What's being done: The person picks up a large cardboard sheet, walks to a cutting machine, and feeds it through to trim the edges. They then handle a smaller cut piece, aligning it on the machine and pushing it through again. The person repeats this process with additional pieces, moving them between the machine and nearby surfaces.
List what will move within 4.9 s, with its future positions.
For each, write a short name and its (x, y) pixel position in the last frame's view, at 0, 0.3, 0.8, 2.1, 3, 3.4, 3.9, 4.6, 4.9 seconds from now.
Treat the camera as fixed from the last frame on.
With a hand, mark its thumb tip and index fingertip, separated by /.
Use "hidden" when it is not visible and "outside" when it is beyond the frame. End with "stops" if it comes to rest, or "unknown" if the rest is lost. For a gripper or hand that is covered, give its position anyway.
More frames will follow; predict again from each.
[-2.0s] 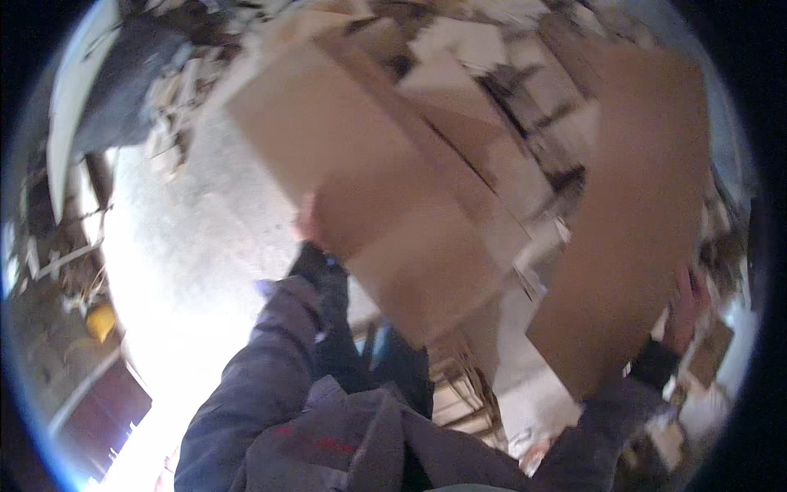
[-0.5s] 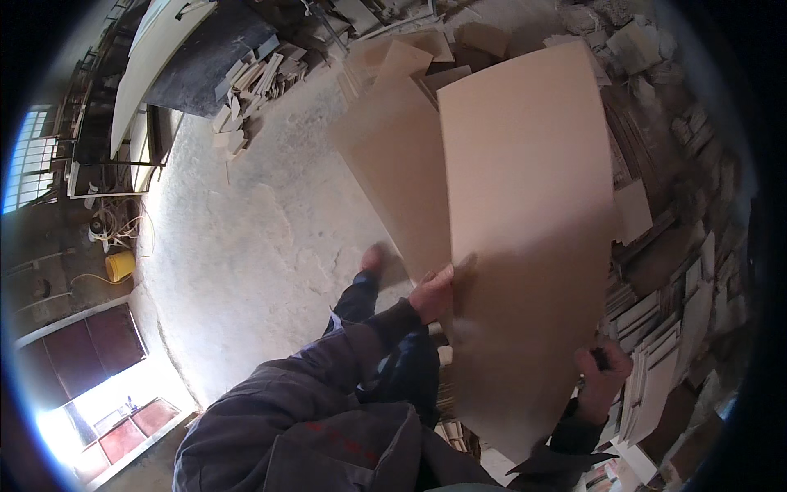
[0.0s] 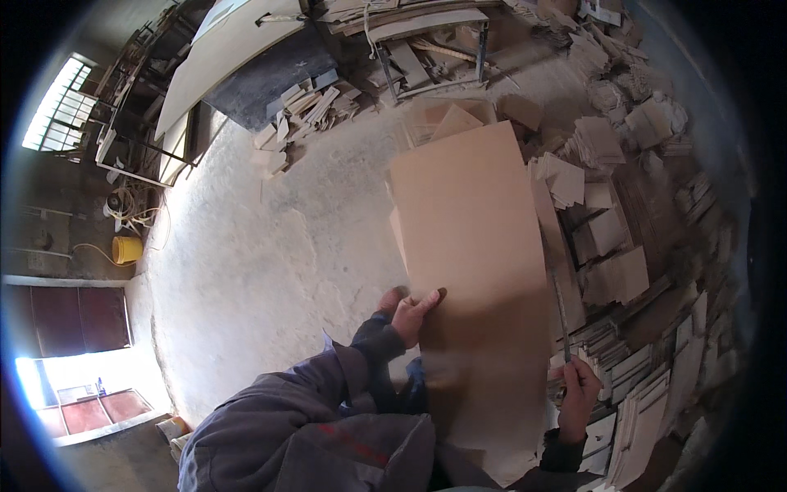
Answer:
long brown fiberboard sheet: (477, 283) (467, 280) (476, 285) (431, 252) (428, 259) (472, 258) (470, 243) stops
metal tape measure: (569, 373) (543, 414) (494, 463) (511, 391) (528, 390) (516, 400) (501, 347) (487, 351) (484, 336)
rectangular brown fiberboard sheet: hidden hidden hidden hidden hidden hidden (410, 264) (457, 265) (439, 241)
left hand: (435, 293)/(442, 293) (423, 277)/(429, 280) (430, 262)/(439, 269) (374, 240)/(382, 237) (377, 245)/(383, 244) (444, 250)/(442, 256) (411, 303)/(405, 310) (413, 284)/(417, 280) (406, 279)/(410, 276)
right hand: (569, 365)/(565, 358) (557, 385)/(551, 373) (514, 436)/(499, 435) (511, 374)/(507, 368) (527, 371)/(521, 371) (519, 380)/(514, 385) (505, 334)/(501, 340) (496, 339)/(495, 345) (488, 326)/(483, 333)

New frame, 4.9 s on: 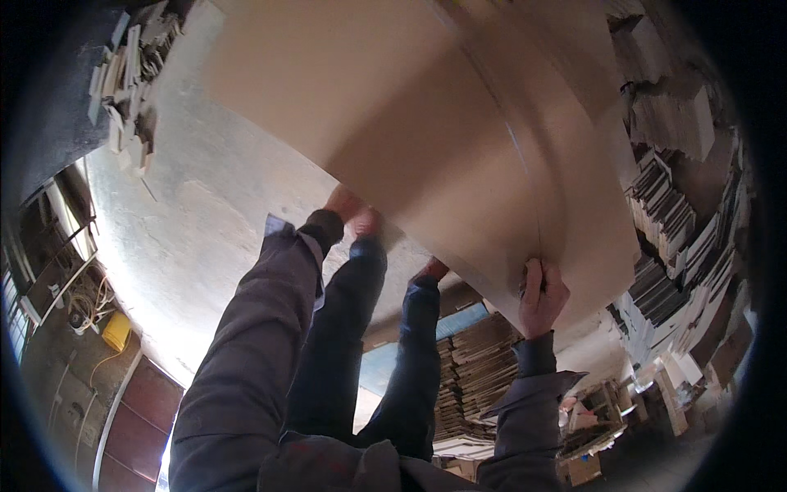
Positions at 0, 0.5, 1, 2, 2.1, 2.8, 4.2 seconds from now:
metal tape measure: (534, 280) (588, 317) (606, 278) (593, 170) (584, 188) (302, 428) (306, 476)
rectangular brown fiberboard sheet: (393, 123) (312, 312) (420, 199) (502, 124) stops
left hand: (373, 196)/(375, 188) (363, 296)/(361, 289) (365, 131)/(340, 104) (387, 218)/(387, 214) (380, 236)/(385, 230) (224, 415)/(241, 402) (329, 481)/(322, 477)
right hand: (536, 262)/(530, 271) (587, 297)/(576, 307) (610, 253)/(602, 273) (594, 131)/(582, 139) (582, 154)/(571, 164) (292, 409)/(304, 409) (314, 476)/(313, 471)

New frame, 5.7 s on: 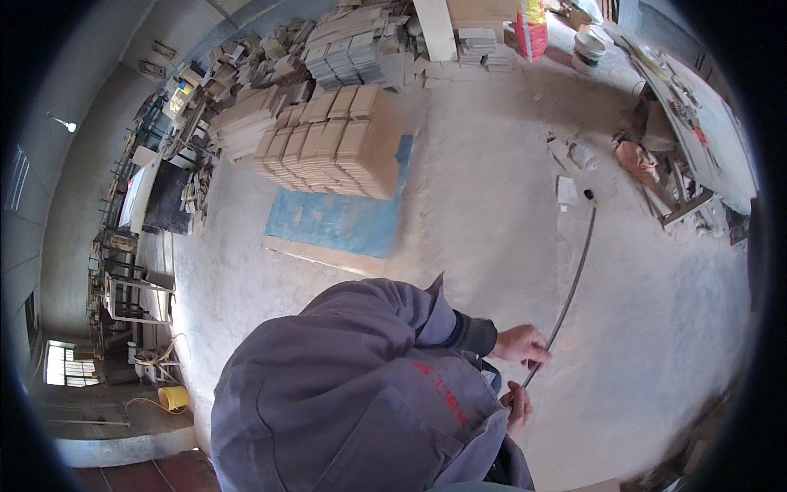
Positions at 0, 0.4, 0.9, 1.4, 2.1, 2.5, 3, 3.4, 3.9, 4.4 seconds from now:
metal tape measure: (516, 396) (627, 393) (701, 367) (731, 376) hidden hidden hidden hidden hidden hidden
left hand: (548, 361)/(536, 369) (656, 356)/(644, 367) (709, 355)/(703, 361) unknown
right hand: (523, 389)/(512, 386) (625, 390)/(616, 389) (703, 368)/(697, 365) (734, 370)/(732, 367) unknown

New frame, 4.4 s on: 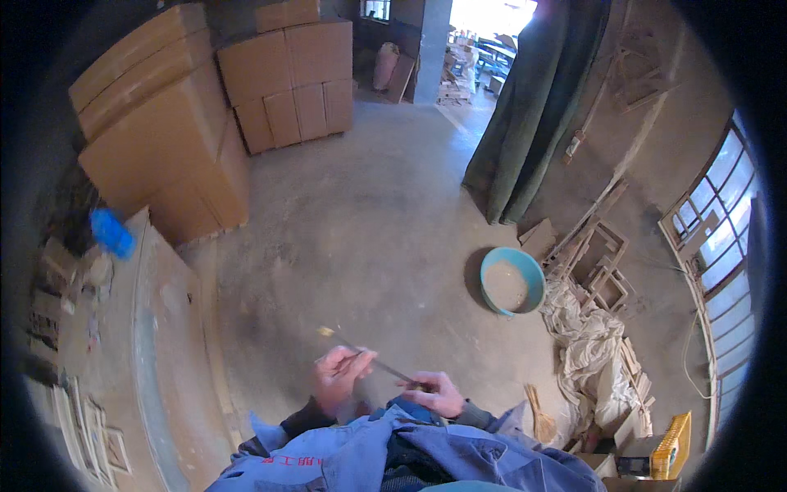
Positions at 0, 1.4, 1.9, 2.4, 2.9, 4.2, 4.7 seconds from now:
metal tape measure: (424, 389) (428, 102) (447, 78) (481, 80) (511, 84) (576, 99) (594, 114)
left hand: (365, 358)/(368, 357) (423, 96)/(424, 98) (442, 73)/(442, 74) (480, 78)/(480, 80) (510, 81)/(509, 81) (574, 96)/(573, 97) (592, 108)/(591, 109)
right hand: (407, 398)/(398, 387) (426, 104)/(422, 105) (444, 77)/(442, 79) (479, 80)/(478, 80) (510, 82)/(509, 83) (574, 98)/(574, 99) (593, 112)/(594, 114)

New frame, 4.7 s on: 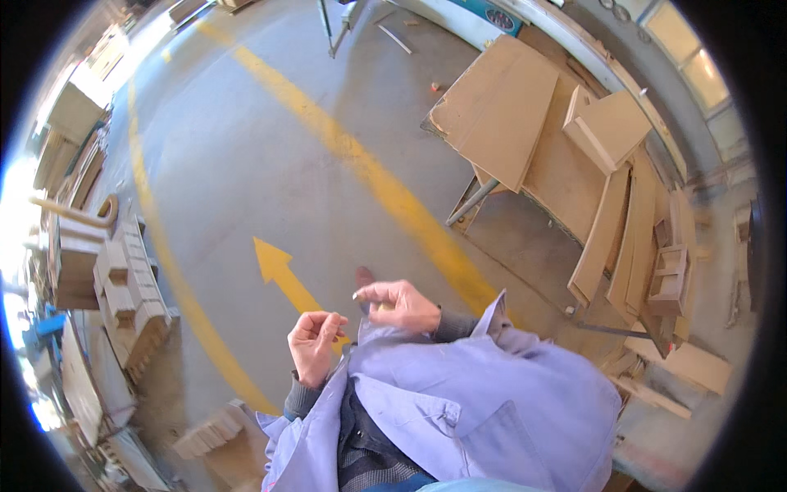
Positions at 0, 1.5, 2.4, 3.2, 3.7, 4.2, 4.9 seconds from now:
metal tape measure: (379, 304) (468, 5) hidden hidden hidden hidden hidden
left hand: (331, 318)/(334, 320) (465, 8)/(464, 14) (535, 5)/(533, 6) outside outside outside (514, 9)/(511, 9)
right hand: (374, 316)/(357, 297) (462, 6)/outside (597, 76)/(606, 82) (568, 18)/(569, 15) outside outside outside

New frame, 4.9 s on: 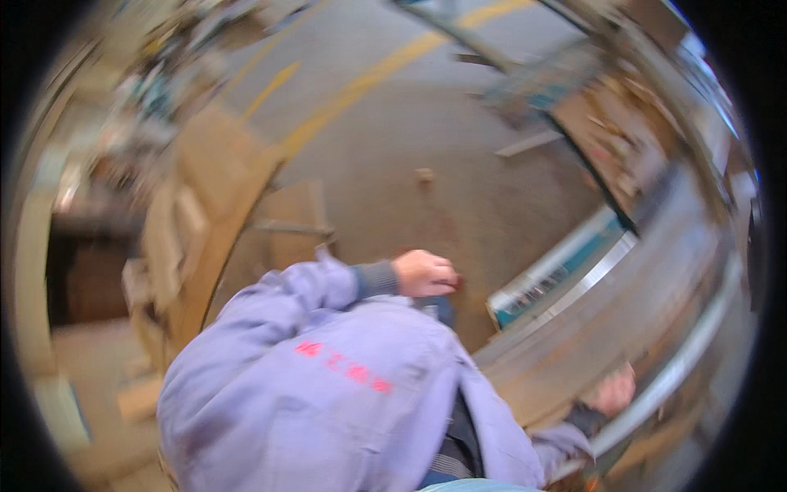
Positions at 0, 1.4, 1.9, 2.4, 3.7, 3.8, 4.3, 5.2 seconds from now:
bunch of thin brown boards: hidden (300, 241) (303, 248) (307, 255) (296, 262) (296, 262) (294, 263) (301, 283)
left hand: (447, 291)/(447, 283) (287, 293)/(280, 292) (278, 285)/(271, 288) (281, 289)/(276, 291) (256, 286)/(263, 289) (256, 286)/(262, 289) (254, 284)/(259, 290) (295, 329)/(311, 337)
right hand: (620, 373)/(625, 365) (343, 277)/(350, 274) (332, 289)/(338, 283) (334, 288)/(336, 283) (318, 282)/(319, 284) (317, 282)/(318, 284) (313, 282)/(314, 284) (327, 281)/(343, 283)

